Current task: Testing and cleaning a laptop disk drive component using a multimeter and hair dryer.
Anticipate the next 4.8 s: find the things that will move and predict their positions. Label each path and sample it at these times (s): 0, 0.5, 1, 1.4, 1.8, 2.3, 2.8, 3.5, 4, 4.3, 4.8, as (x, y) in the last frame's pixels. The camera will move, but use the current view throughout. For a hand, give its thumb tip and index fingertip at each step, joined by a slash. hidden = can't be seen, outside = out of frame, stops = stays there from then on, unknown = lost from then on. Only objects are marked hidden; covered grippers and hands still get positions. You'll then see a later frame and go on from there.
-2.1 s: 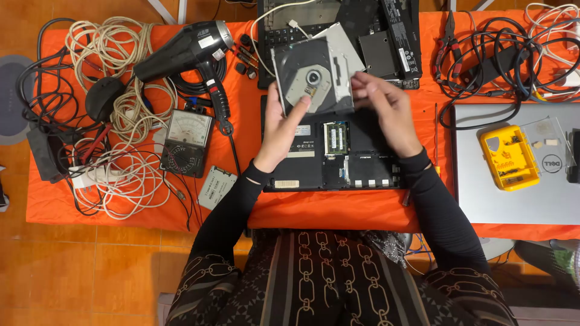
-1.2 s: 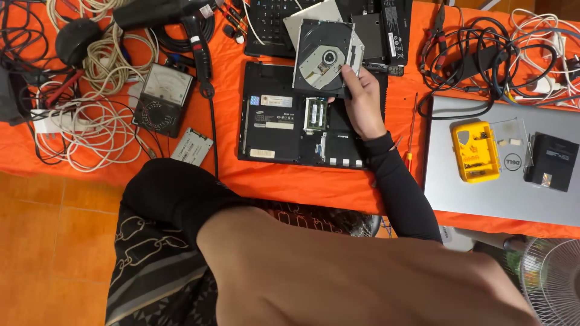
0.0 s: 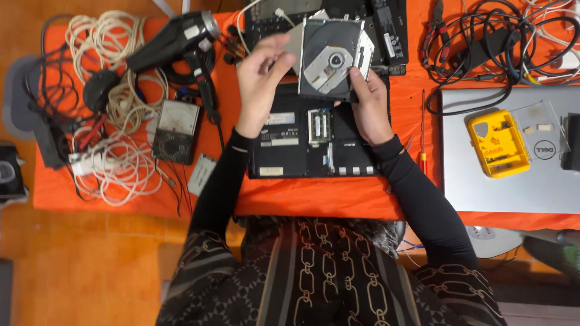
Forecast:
black and silver laptop optical drive: (333, 60) (323, 64) (321, 57) (320, 56) (318, 56) (313, 62) (316, 61) (311, 67) (327, 76) (321, 67) (318, 68)
left hand: (293, 60)/(291, 55) (317, 80)/(315, 62) (310, 87)/(311, 62) (310, 87)/(309, 59) (310, 84)/(309, 58) (309, 77)/(308, 61) (310, 85)/(308, 60) (309, 80)/(308, 61) (307, 83)/(314, 75) (304, 81)/(308, 67) (305, 81)/(310, 69)
right hand: (356, 70)/(342, 67) (346, 75)/(333, 77) (339, 84)/(337, 67) (337, 85)/(337, 66) (336, 87)/(336, 66) (331, 92)/(331, 71) (334, 89)/(333, 72) (332, 94)/(334, 67) (336, 96)/(334, 75) (339, 95)/(333, 79) (338, 94)/(330, 79)

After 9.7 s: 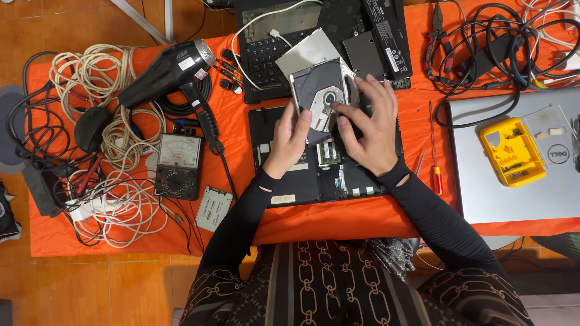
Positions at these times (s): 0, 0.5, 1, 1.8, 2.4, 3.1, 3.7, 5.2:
right hand: (342, 119)/(337, 106) (343, 117)/(338, 105) (343, 117)/(339, 103) (339, 122)/(332, 109) (344, 121)/(336, 108) (344, 118)/(336, 101) (346, 118)/(333, 102) (357, 115)/(332, 108)

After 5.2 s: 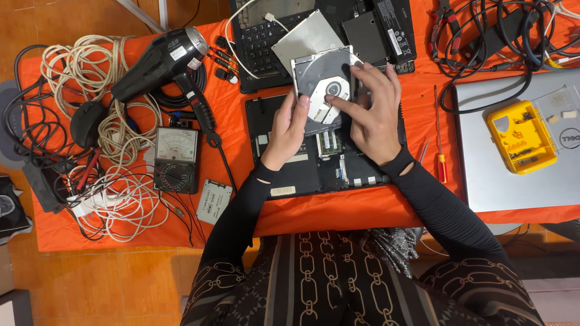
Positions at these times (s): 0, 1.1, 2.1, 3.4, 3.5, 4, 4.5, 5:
left hand: (306, 99)/(313, 92) (300, 96)/(308, 81) (313, 108)/(306, 76) (313, 100)/(307, 84) (312, 101)/(308, 85) (308, 101)/(317, 89) (305, 100)/(316, 92) (291, 92)/(308, 87)
right hand: (359, 103)/(333, 97) (364, 100)/(357, 79) (347, 100)/(345, 90) (337, 111)/(341, 96) (339, 108)/(342, 93) (343, 104)/(342, 84) (345, 104)/(342, 85) (349, 96)/(353, 72)

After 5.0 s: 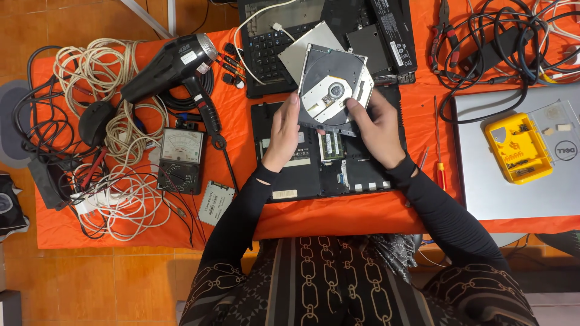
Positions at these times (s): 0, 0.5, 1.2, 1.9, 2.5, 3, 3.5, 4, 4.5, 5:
left hand: (294, 98)/(311, 94) (319, 105)/(310, 80) (316, 105)/(306, 76) (318, 108)/(305, 77) (319, 110)/(308, 81) (320, 110)/(309, 81) stops
right hand: (350, 103)/(354, 81) (343, 111)/(340, 92) (345, 110)/(342, 93) (349, 105)/(361, 78) (348, 109)/(343, 98) (353, 109)/(347, 98) (350, 114)/(340, 102) (352, 117)/(337, 103) (355, 107)/(335, 98) (358, 110)/(339, 97)

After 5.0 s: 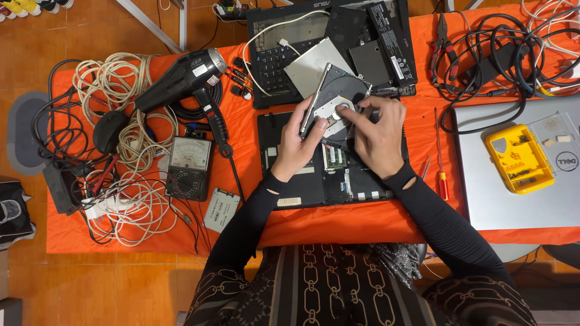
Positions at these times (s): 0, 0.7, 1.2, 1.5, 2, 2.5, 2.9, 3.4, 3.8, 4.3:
right hand: (361, 121)/(343, 108) (359, 120)/(341, 113) (363, 121)/(342, 112) (366, 122)/(349, 112) (361, 121)/(344, 112) (364, 122)/(341, 113) (367, 122)/(346, 107) (351, 123)/(375, 85) (345, 127)/(356, 98) (359, 115)/(362, 98)

